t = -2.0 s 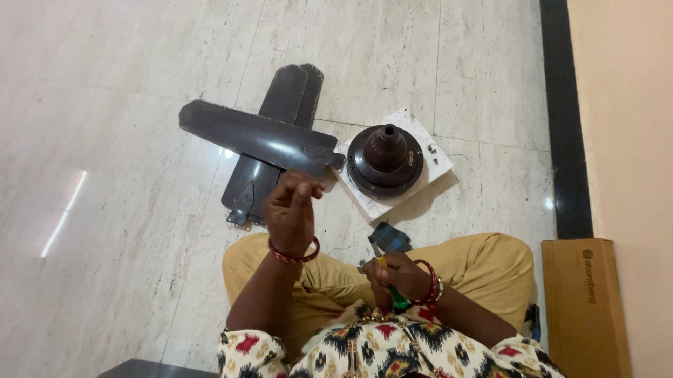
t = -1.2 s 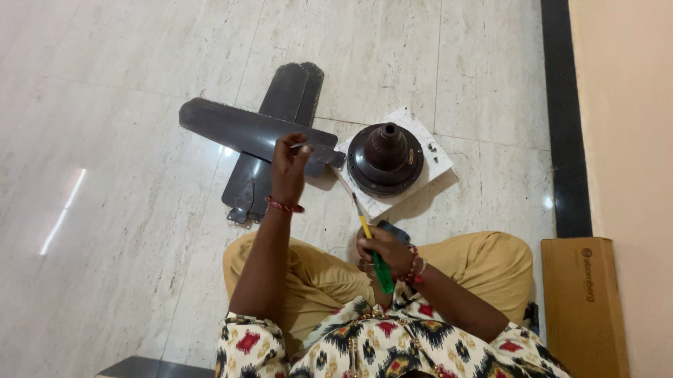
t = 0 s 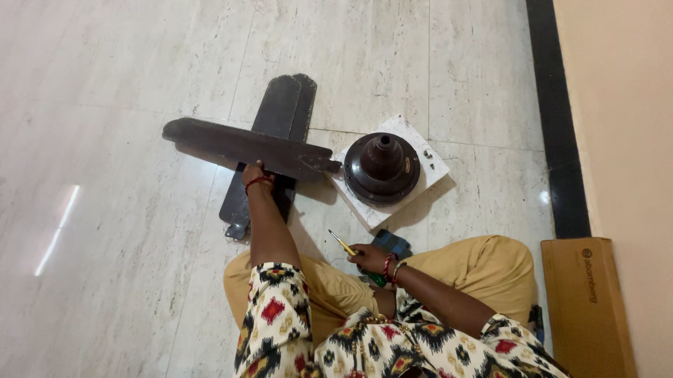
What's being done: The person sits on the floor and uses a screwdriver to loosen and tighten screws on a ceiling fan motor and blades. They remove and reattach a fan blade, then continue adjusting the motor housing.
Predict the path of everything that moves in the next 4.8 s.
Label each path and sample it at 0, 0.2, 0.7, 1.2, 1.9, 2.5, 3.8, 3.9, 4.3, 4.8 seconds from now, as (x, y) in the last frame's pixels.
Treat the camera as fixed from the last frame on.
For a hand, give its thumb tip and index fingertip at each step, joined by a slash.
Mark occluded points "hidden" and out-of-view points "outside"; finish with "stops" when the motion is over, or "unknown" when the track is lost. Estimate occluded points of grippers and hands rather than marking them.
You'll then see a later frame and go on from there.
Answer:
dark brown fan blade: (250, 148) (228, 138) (225, 144) (227, 137) (228, 147) (230, 162) (254, 181) (257, 184) (251, 197) (258, 199)
left hand: (259, 161)/(258, 159) (249, 159)/(240, 158) (262, 164)/(254, 153) (248, 165)/(253, 160) (241, 172)/(253, 167) (234, 178)/(253, 178) (249, 178)/(253, 198) (240, 167)/(217, 191) (323, 212)/(316, 161) (317, 215)/(320, 162)
right hand: (346, 259)/(347, 253) (347, 253)/(347, 249) (350, 259)/(348, 246) (354, 264)/(351, 255) (353, 264)/(358, 258) (360, 251)/(356, 252) (332, 176)/(328, 181) (334, 178)/(330, 179) (341, 184)/(334, 186) (343, 188)/(339, 192)

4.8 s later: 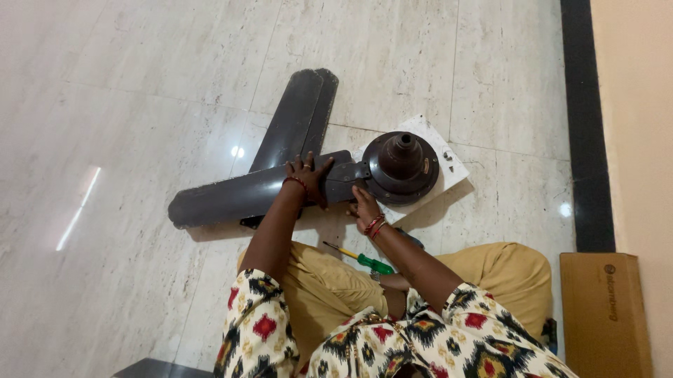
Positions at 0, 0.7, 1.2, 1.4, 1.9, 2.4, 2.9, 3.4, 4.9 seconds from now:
right hand: (354, 185)/(349, 189) (350, 239)/(345, 240) (361, 222)/(360, 217) (382, 186)/(380, 180) (370, 159)/(368, 160) (373, 160)/(372, 160) (371, 158)/(371, 158) (374, 151)/(373, 151) (355, 187)/(359, 185)

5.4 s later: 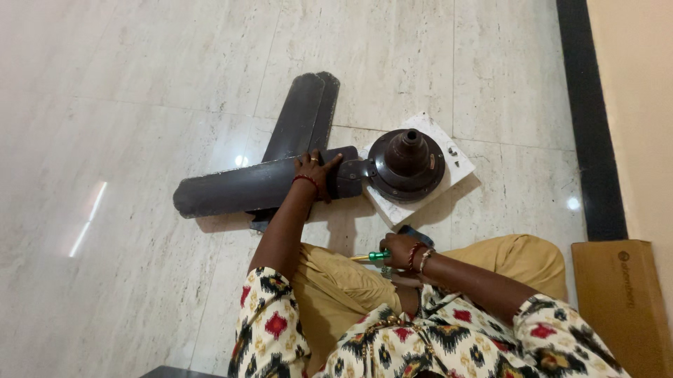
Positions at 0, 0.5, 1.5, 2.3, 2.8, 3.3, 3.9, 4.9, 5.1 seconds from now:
green-handled screwdriver: (370, 257) (394, 147) (378, 141) stops
right hand: (386, 262)/(386, 252) (404, 149)/(400, 136) (381, 137)/(378, 127) (379, 138)/(378, 126) (378, 139)/(378, 127) (378, 139)/(378, 127) (378, 138)/(377, 127) (374, 133)/(368, 118) (379, 133)/(372, 121)

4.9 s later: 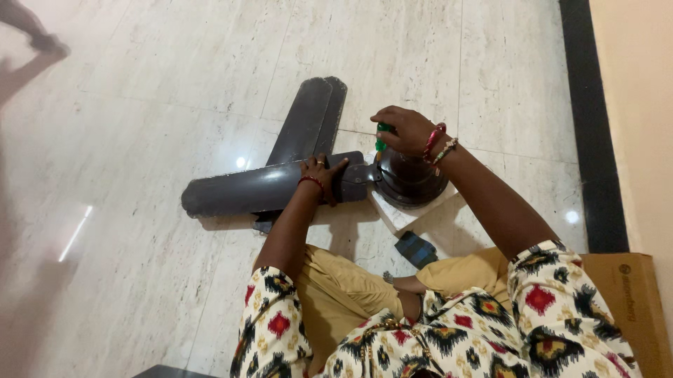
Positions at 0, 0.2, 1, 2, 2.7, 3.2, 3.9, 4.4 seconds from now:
right hand: (380, 135)/(374, 120) (384, 135)/(378, 123) (390, 136)/(381, 124) (380, 136)/(389, 125) (384, 141)/(386, 127) (388, 150)/(378, 140) (385, 151)/(379, 140) (376, 141)/(372, 121)

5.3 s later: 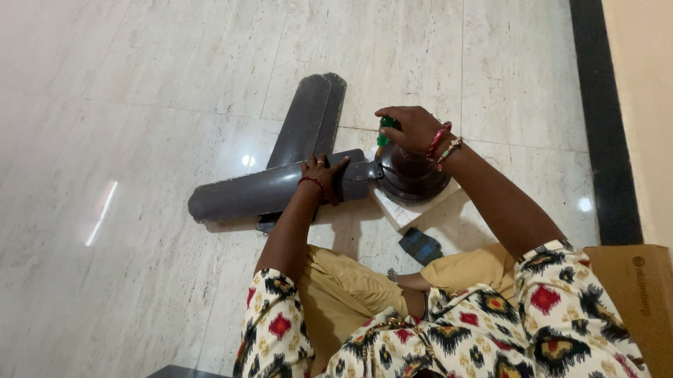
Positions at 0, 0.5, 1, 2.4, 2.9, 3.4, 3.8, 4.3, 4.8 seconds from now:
right hand: (384, 130)/(378, 114) (382, 130)/(379, 114) (381, 125)/(380, 110) (379, 130)/(383, 119) (385, 133)/(378, 125) (379, 133)/(375, 129) (394, 136)/(379, 126) (376, 143)/(370, 131) (376, 142)/(374, 124)

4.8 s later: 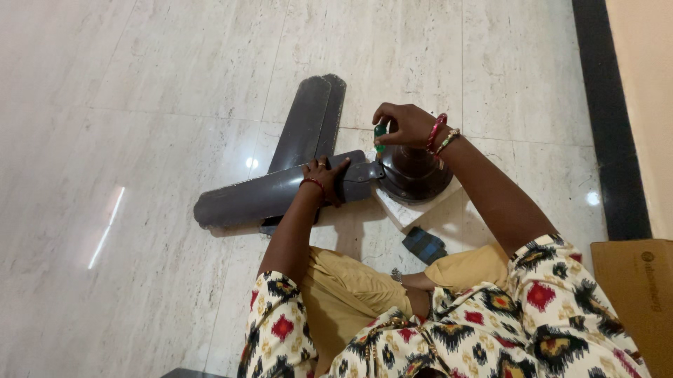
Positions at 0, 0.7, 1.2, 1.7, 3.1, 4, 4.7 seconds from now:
right hand: (377, 142)/(375, 124) (379, 133)/(375, 124) (374, 134)/(370, 126) (379, 140)/(390, 130) (385, 148)/(378, 137) (367, 137)/(380, 128) (382, 146)/(387, 138)

